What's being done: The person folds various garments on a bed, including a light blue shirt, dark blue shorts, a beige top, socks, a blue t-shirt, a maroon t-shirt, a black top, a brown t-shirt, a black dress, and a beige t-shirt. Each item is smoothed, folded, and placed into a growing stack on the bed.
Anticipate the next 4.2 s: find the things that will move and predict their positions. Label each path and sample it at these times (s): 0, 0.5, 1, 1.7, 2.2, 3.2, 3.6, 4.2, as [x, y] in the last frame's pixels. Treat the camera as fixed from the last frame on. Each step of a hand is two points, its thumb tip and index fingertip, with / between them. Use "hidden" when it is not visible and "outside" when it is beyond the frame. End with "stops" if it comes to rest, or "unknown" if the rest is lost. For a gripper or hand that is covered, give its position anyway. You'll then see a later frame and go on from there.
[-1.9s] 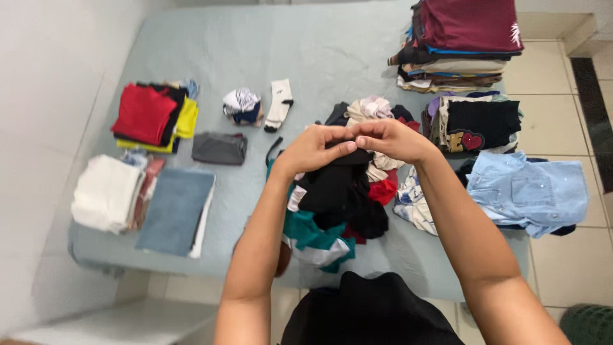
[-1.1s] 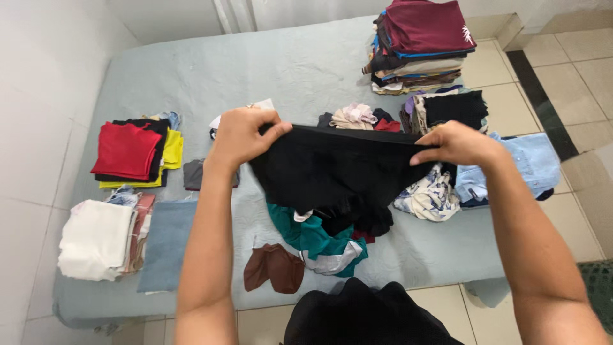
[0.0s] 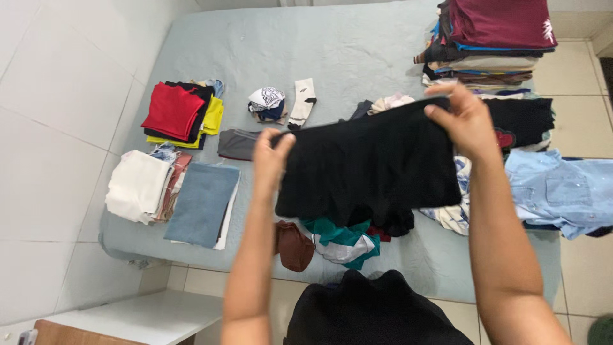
small black shorts: [369, 163] [358, 184] [348, 166] [327, 167] [280, 195] [250, 156] stops
brown top: [293, 245] [293, 245] [293, 245] [293, 245] [293, 245] [293, 245] [283, 247] [318, 207]
left hand: [293, 136]/[287, 137] [355, 168]/[344, 144] [316, 168]/[313, 160] [296, 177]/[295, 168] [253, 206]/[257, 195] [223, 169]/[226, 164] [274, 245]/[280, 231] [296, 203]/[296, 197]
right hand: [426, 112]/[430, 100] [361, 167]/[351, 150] [384, 155]/[375, 127] [347, 162]/[350, 146] [304, 192]/[300, 182] [275, 182]/[269, 170] [296, 258]/[304, 240] [345, 217]/[348, 215]

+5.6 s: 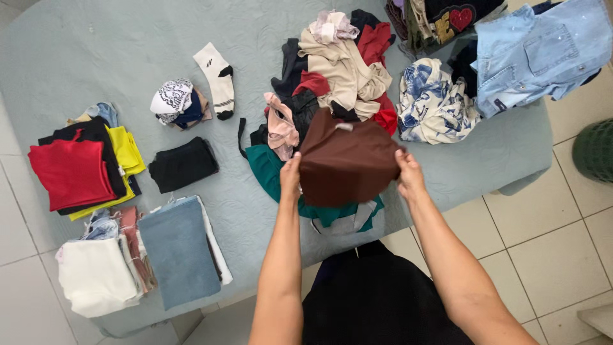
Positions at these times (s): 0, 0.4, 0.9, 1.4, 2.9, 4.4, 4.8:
brown top: [347, 163] [348, 163] [413, 146] [586, 51] [544, 33] stops
shiny black garment: [303, 109] [303, 109] [303, 109] [303, 109] [303, 109] [363, 146] [368, 155]
left hand: [297, 152]/[304, 157] [288, 161]/[283, 149] [338, 170]/[332, 165] [507, 74]/[505, 66] [407, 173]/[407, 170] [291, 137]/[314, 142] [342, 151]/[336, 132]
right hand: [397, 149]/[393, 150] [410, 149]/[409, 138] [482, 145]/[490, 137] outside [397, 127]/[389, 119] [378, 177]/[362, 169] [390, 189]/[379, 179]

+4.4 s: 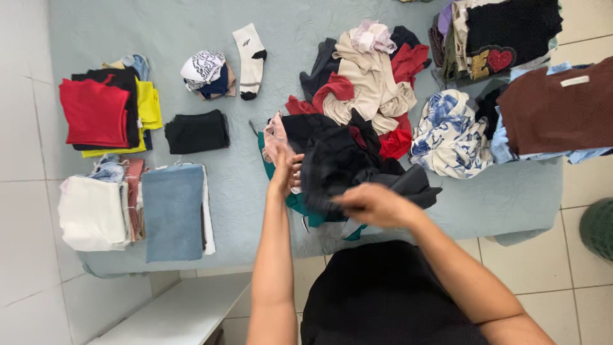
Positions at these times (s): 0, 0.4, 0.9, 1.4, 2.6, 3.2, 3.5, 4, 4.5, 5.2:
shiny black garment: [350, 177] [351, 189] [364, 185] [378, 156] [364, 150] [339, 190] [328, 200] [352, 159] [345, 156] [343, 151]
left hand: [284, 150]/[307, 159] [327, 176]/[327, 157] [354, 179]/[357, 143] [352, 153]/[349, 128] [347, 127]/[342, 105] [301, 188]/[318, 166] [311, 193]/[326, 174] [316, 183]/[335, 166] [336, 214]/[347, 206] [333, 157]/[322, 145]
right hand: [347, 214]/[334, 202] [355, 229]/[348, 216] [383, 166]/[387, 156] [405, 143]/[400, 103] [366, 159]/[412, 120] [381, 175]/[364, 144] [352, 201]/[336, 189] [402, 126]/[393, 116] [349, 182]/[334, 168] [356, 162]/[354, 159]

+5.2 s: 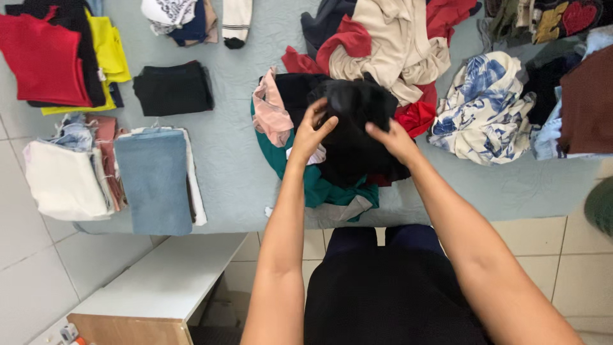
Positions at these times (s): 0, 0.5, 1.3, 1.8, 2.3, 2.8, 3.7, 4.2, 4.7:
shiny black garment: [354, 120] [357, 119] outside outside outside outside outside stops
beige printed t-shirt: [395, 46] [395, 46] [395, 46] [395, 46] [395, 46] [395, 46] outside [510, 55] [557, 202]
left hand: [341, 126]/[328, 105] [339, 137]/[334, 141] [540, 106]/[518, 76] outside outside outside [434, 44]/[431, 37] [465, 103]/[471, 91] [428, 193]/[422, 179]
right hand: [368, 128]/[366, 121] [368, 127]/[393, 119] [609, 69]/outside outside outside outside [559, 35]/outside [467, 79]/[463, 33] [542, 91]/[556, 62]

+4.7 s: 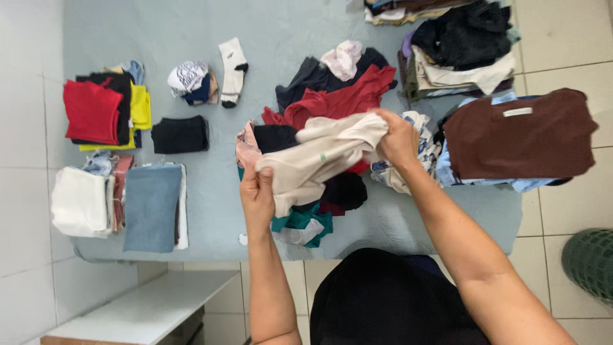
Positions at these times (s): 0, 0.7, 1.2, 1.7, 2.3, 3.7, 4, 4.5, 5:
beige printed t-shirt: [316, 158] [320, 180] [334, 189] [296, 173] [299, 141] [246, 133] [271, 159] [303, 191] [317, 236]
left hand: [275, 167]/[275, 161] [304, 207]/[311, 186] [328, 225]/[345, 205] [243, 213]/[270, 206] [150, 190]/[180, 185] [55, 201]/[43, 198] [119, 188]/[121, 189] [269, 199]/[277, 198] [303, 270]/[297, 266]
right hand: [368, 125]/[372, 110] [406, 158]/[406, 131] [372, 155]/[366, 159] [362, 118]/[347, 108] [374, 72]/[380, 65] [412, 75]/[410, 67] [372, 91]/[373, 97] [278, 212]/[275, 195] [349, 269]/[333, 258]

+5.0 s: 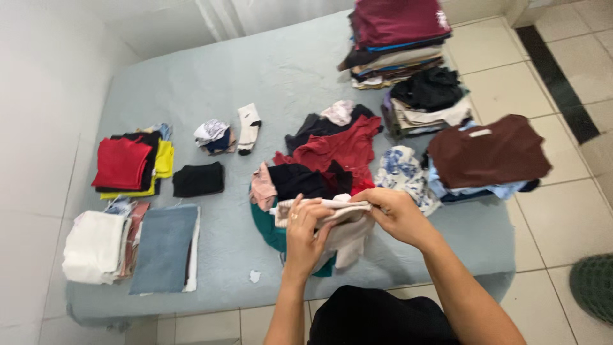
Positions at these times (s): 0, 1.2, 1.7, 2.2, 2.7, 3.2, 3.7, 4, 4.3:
beige printed t-shirt: [337, 225] [523, 204] [563, 126] [511, 73] [453, 55] [341, 59] [353, 105] [353, 99] [338, 91]
left hand: [332, 220]/[328, 212] [609, 193]/[594, 177] outside [608, 15]/[602, 13] outside/[507, 2] outside [427, 51]/[422, 49] [434, 46]/[429, 47] [458, 34]/[453, 37]
right hand: [370, 210]/[355, 200] outside outside outside outside outside [391, 26]/[386, 28] [394, 22]/[390, 24] [411, 19]/[404, 22]

